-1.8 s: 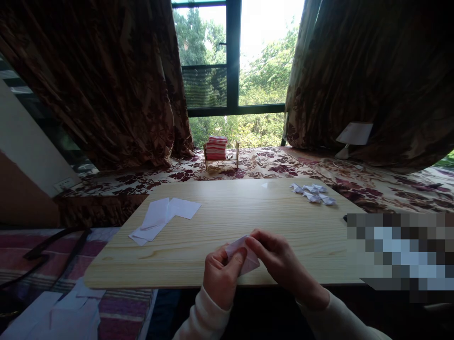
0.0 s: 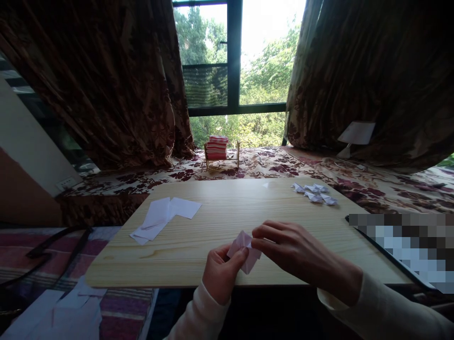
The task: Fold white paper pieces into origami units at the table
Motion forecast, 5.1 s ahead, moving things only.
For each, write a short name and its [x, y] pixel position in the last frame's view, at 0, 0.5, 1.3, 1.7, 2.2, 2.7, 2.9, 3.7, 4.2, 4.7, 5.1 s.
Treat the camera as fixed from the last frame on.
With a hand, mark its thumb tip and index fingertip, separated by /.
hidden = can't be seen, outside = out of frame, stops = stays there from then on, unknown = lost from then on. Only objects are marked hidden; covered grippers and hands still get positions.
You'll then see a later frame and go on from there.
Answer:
small folded white origami paper: [245, 251] [244, 252] [240, 248] [247, 254] [250, 262] [247, 258] stops
left hand: [250, 248]/[253, 249] [249, 246]/[253, 251] [246, 244]/[249, 252] [248, 247]/[253, 255] [251, 252]/[255, 264] [247, 250]/[249, 262] [248, 250]/[249, 261] [250, 249]/[254, 255] [252, 251]/[257, 258] stops
right hand: [257, 247]/[253, 252] [257, 249]/[251, 254] [247, 239]/[248, 249] [250, 241]/[254, 253] [249, 241]/[258, 257] [260, 231]/[256, 240] [261, 249]/[259, 251] [259, 255]/[262, 259] [259, 252]/[257, 256] [263, 253]/[261, 266] [260, 255]/[257, 261]

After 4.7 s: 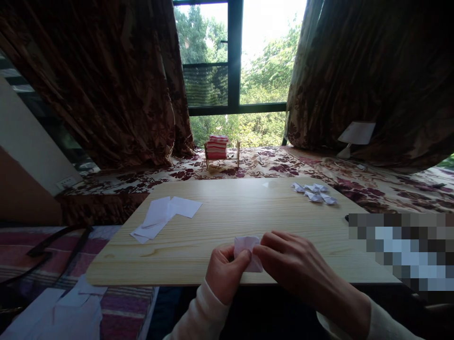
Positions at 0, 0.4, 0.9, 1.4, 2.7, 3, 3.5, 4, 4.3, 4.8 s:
left hand: [254, 250]/[257, 261] [253, 251]/[257, 259] [252, 251]/[254, 264] [251, 250]/[253, 263] [250, 247]/[253, 253] [239, 236]/[250, 250] [250, 243]/[253, 249] [253, 247]/[254, 259] stops
right hand: [263, 252]/[261, 265] [260, 253]/[257, 260] [257, 248]/[258, 257] [258, 255]/[264, 269] [253, 245]/[255, 259] [255, 241]/[260, 259] [264, 253]/[254, 237] [262, 253]/[256, 258] [259, 250]/[256, 256] [257, 245]/[257, 254]

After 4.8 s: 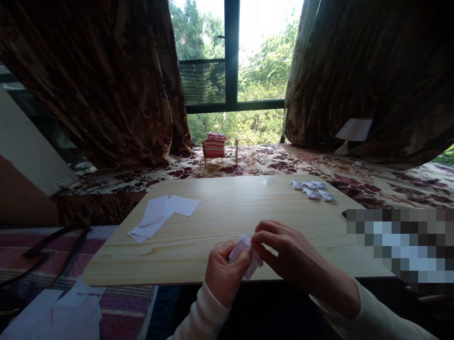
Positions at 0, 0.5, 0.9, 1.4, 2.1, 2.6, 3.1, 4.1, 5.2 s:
small folded white origami paper: [246, 256] [247, 256] [249, 256] [247, 254] [248, 248] [245, 239] [244, 233] [238, 234] [251, 253]
left hand: [251, 248]/[254, 254] [253, 250]/[255, 264] [252, 250]/[254, 267] [255, 250]/[254, 266] [236, 238]/[242, 253] [235, 237]/[237, 240] [234, 232]/[247, 246] [239, 238]/[242, 247] [234, 235]/[239, 240]
right hand: [255, 243]/[254, 251] [251, 246]/[260, 259] [254, 240]/[262, 259] [252, 236]/[261, 255] [247, 231]/[256, 247] [252, 235]/[250, 246] [262, 237]/[250, 238] [252, 251]/[244, 257] [257, 241]/[257, 257]

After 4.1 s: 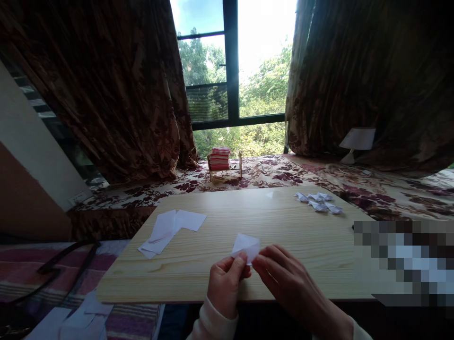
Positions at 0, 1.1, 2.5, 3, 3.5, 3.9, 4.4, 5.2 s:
small folded white origami paper: [245, 249] [259, 269] [259, 275] [260, 275] [256, 269] [255, 264] [260, 250] [249, 250]
left hand: [246, 253]/[249, 263] [242, 250]/[246, 256] [251, 258]/[250, 273] [256, 266]/[257, 282] [254, 266]/[253, 278] [250, 259]/[252, 278] [247, 258]/[247, 259] [251, 253]/[253, 267]
right hand: [260, 267]/[252, 273] [264, 256]/[265, 274] [264, 253]/[273, 279] [260, 254]/[266, 273] [267, 254]/[278, 280] [262, 265]/[266, 281] [269, 251]/[268, 260] [266, 269]/[256, 271]

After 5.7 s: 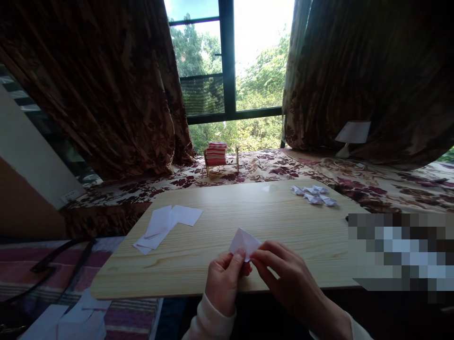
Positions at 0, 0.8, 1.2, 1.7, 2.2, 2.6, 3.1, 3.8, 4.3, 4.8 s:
small folded white origami paper: [244, 245] [244, 247] [247, 248] [253, 244] [251, 252] [252, 258] [253, 262] [254, 262] [254, 263] [250, 253]
left hand: [246, 250]/[249, 265] [250, 257]/[253, 268] [256, 259]/[256, 260] [252, 254]/[252, 257] [250, 251]/[253, 252] [249, 253]/[253, 250] [252, 257]/[255, 253] [253, 255]/[258, 254] [252, 254]/[253, 250] [254, 250]/[257, 256]
right hand: [257, 260]/[249, 264] [253, 256]/[254, 265] [254, 255]/[253, 263] [261, 250]/[258, 262] [267, 244]/[265, 241] [263, 253]/[260, 249] [262, 257]/[255, 251] [264, 259]/[259, 259] [263, 261]/[252, 257] [261, 247]/[256, 242]

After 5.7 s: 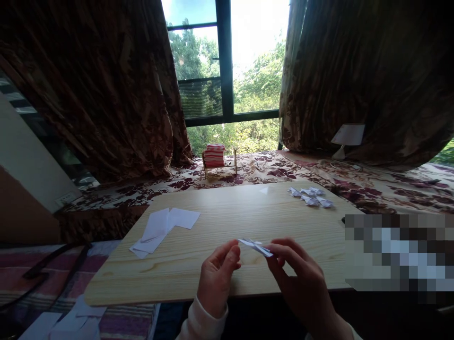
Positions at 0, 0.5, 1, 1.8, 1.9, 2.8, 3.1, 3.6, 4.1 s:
small folded white origami paper: [255, 247] [245, 262] [250, 260] [253, 256] [253, 256] [261, 247] [252, 252] [243, 247] [243, 250]
left hand: [238, 248]/[242, 246] [243, 252]/[250, 255] [248, 257]/[253, 253] [250, 262]/[253, 284] [252, 265]/[255, 284] [246, 259]/[246, 267] [244, 242]/[253, 262] [247, 250]/[247, 268] [248, 257]/[251, 266]
right hand: [266, 255]/[258, 254] [271, 267]/[254, 259] [262, 253]/[260, 270] [262, 249]/[264, 265] [262, 249]/[264, 265] [268, 236]/[265, 242] [265, 260]/[255, 262] [260, 266]/[250, 269] [257, 267]/[253, 276]

